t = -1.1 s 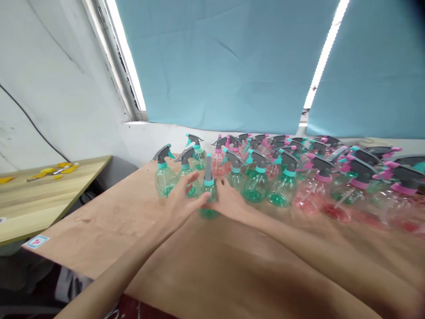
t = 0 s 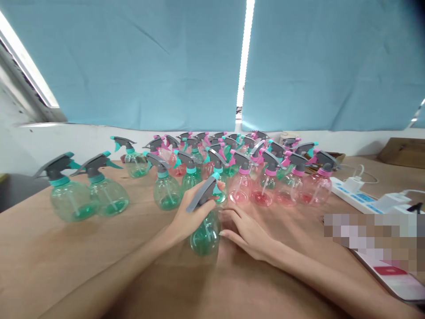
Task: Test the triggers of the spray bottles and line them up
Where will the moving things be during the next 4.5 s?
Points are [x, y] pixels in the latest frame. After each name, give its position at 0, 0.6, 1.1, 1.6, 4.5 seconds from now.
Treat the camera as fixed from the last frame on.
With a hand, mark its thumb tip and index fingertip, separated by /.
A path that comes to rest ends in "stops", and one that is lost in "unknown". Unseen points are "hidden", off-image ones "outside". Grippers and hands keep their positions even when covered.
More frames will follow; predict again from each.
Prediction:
left hand: [215, 200]/[223, 188] [215, 203]/[226, 188] [215, 202]/[224, 194] [213, 204]/[218, 202] unknown
right hand: [221, 232]/[218, 218] [231, 225]/[222, 218] stops

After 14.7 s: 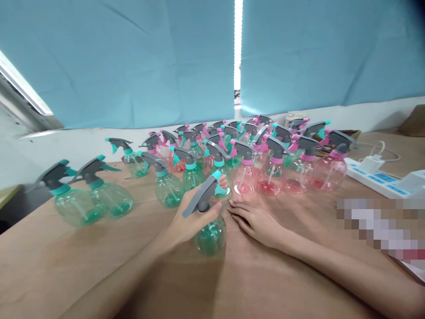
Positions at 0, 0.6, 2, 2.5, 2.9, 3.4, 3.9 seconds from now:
green spray bottle with grey and teal trigger head: [211, 221] [211, 221] [139, 195] [138, 190] stops
green spray bottle with grey and teal trigger head: [167, 184] [167, 184] [167, 191] [167, 205] [176, 250] [222, 229] [217, 223]
right hand: [236, 217]/[226, 211] [236, 217]/[227, 212] [153, 194]/[171, 178] [142, 216]/[172, 185] [159, 272]/[177, 222] [204, 255]/[217, 212] [231, 246]/[222, 212]

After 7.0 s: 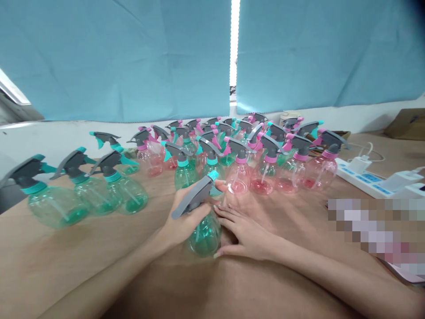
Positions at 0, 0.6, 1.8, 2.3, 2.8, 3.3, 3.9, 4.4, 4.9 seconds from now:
left hand: [211, 208]/[226, 190] [212, 209]/[222, 204] [214, 207]/[222, 188] [212, 207]/[226, 193] [209, 208]/[214, 206] [211, 208]/[217, 201] [213, 207]/[220, 202] [215, 206]/[224, 192] unknown
right hand: [217, 261]/[212, 218] [219, 262]/[211, 218] [218, 264]/[211, 220] [227, 239]/[219, 210] [228, 237]/[220, 209] [228, 235]/[221, 210] [229, 230]/[222, 208] stops

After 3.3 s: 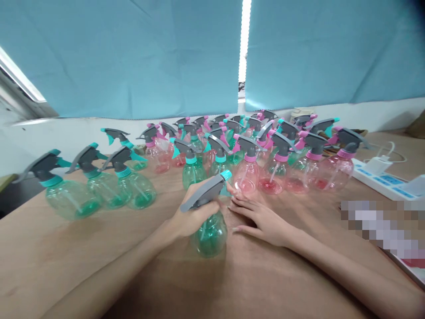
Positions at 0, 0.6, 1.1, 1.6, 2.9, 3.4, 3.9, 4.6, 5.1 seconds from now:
left hand: [222, 205]/[228, 198] [223, 204]/[231, 199] [226, 203]/[235, 189] unknown

